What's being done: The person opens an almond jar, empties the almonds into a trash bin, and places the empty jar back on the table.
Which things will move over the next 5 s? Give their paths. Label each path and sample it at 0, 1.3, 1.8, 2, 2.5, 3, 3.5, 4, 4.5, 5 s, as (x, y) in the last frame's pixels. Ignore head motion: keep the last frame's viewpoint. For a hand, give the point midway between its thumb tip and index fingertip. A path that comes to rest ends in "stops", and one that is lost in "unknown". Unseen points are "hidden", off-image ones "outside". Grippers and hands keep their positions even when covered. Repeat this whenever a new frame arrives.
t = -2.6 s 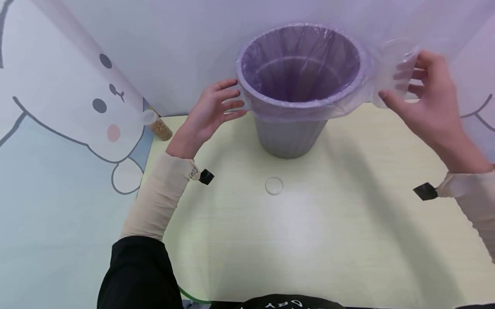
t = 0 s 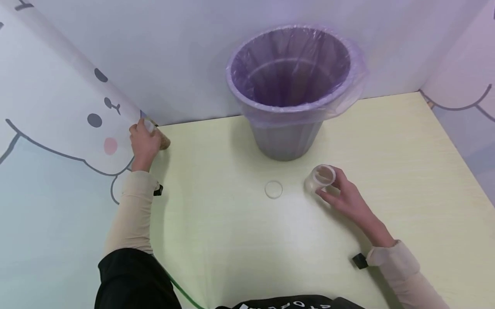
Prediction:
clear jar of almonds: (159, 137) (162, 135) (173, 139) (178, 142) (189, 153) (202, 158) (220, 163) (246, 174) (271, 190) (289, 196)
translucent round jar lid: (148, 126) (151, 125) (160, 133) (163, 138) (172, 150) (185, 157) (203, 161) (228, 171) (252, 183) (270, 190)
left hand: (143, 122) (146, 120) (157, 128) (163, 134) (172, 147) (186, 154) (204, 160) (231, 170) (257, 185) (275, 193)
right hand: (323, 182) (325, 178) (331, 176) (333, 175) (335, 176) (338, 180) (328, 183) (309, 191) (297, 195) (293, 200)

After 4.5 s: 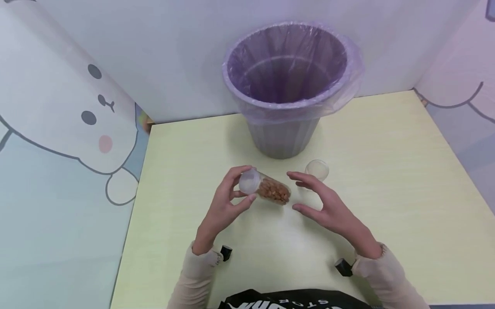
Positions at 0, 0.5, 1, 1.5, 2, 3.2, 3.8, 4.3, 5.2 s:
clear jar of almonds: (268, 188) (286, 195) (290, 193) (296, 190) (297, 189) (294, 182) (304, 178) (305, 179) (301, 182)
translucent round jar lid: (249, 181) (266, 189) (271, 185) (274, 182) (269, 184) (272, 175) (284, 168) (285, 170) (280, 175)
left hand: (254, 183) (272, 192) (277, 188) (285, 185) (281, 187) (274, 168) (293, 166) (286, 171) (280, 177)
right hand: (294, 193) (290, 198) (293, 198) (299, 192) (297, 191) (295, 186) (304, 180) (306, 182) (300, 184)

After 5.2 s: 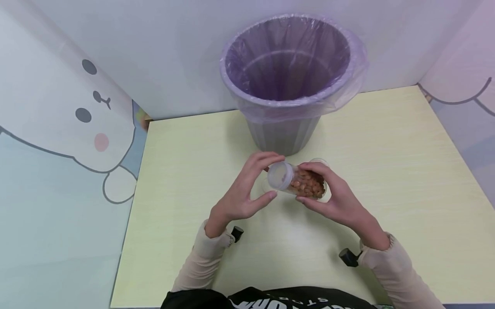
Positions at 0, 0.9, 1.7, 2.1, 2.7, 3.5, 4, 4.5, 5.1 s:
clear jar of almonds: (301, 182) (300, 183) (294, 176) (294, 175) stops
translucent round jar lid: (279, 175) (278, 177) (270, 171) stops
left hand: (280, 177) (282, 176) (275, 171) (271, 172) (269, 170) stops
right hand: (300, 184) (302, 185) (293, 180) (293, 177) stops

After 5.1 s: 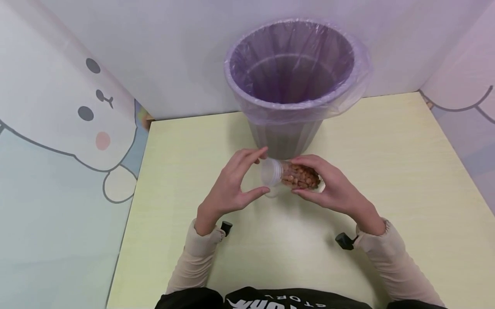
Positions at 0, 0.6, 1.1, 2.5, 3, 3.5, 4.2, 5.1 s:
clear jar of almonds: (295, 175) (295, 177) (297, 177) (296, 178) (297, 179) (297, 179) (308, 178) (313, 178)
translucent round jar lid: (271, 173) (270, 174) (272, 174) (269, 174) (269, 175) (265, 173) (255, 172) (253, 175)
left hand: (270, 171) (272, 175) (273, 176) (272, 177) (270, 176) (265, 174) (259, 173) (254, 177)
right hand: (294, 178) (293, 180) (296, 182) (296, 184) (296, 184) (298, 184) (309, 185) (316, 185)

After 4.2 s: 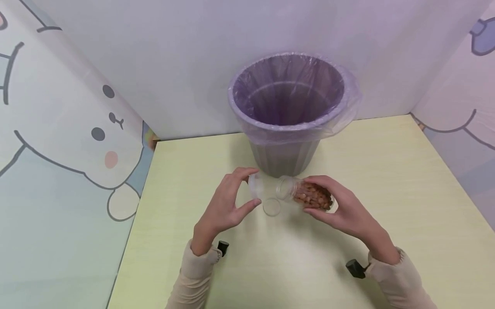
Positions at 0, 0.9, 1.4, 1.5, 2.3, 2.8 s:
clear jar of almonds: (306, 193) (311, 193) (310, 193) (310, 192) (310, 194) (317, 187)
translucent round jar lid: (255, 186) (254, 191) (252, 202) (253, 203) stops
left hand: (259, 188) (254, 193) (254, 204) (254, 206) stops
right hand: (307, 199) (313, 199) (314, 199) (313, 199) (313, 200) (321, 191)

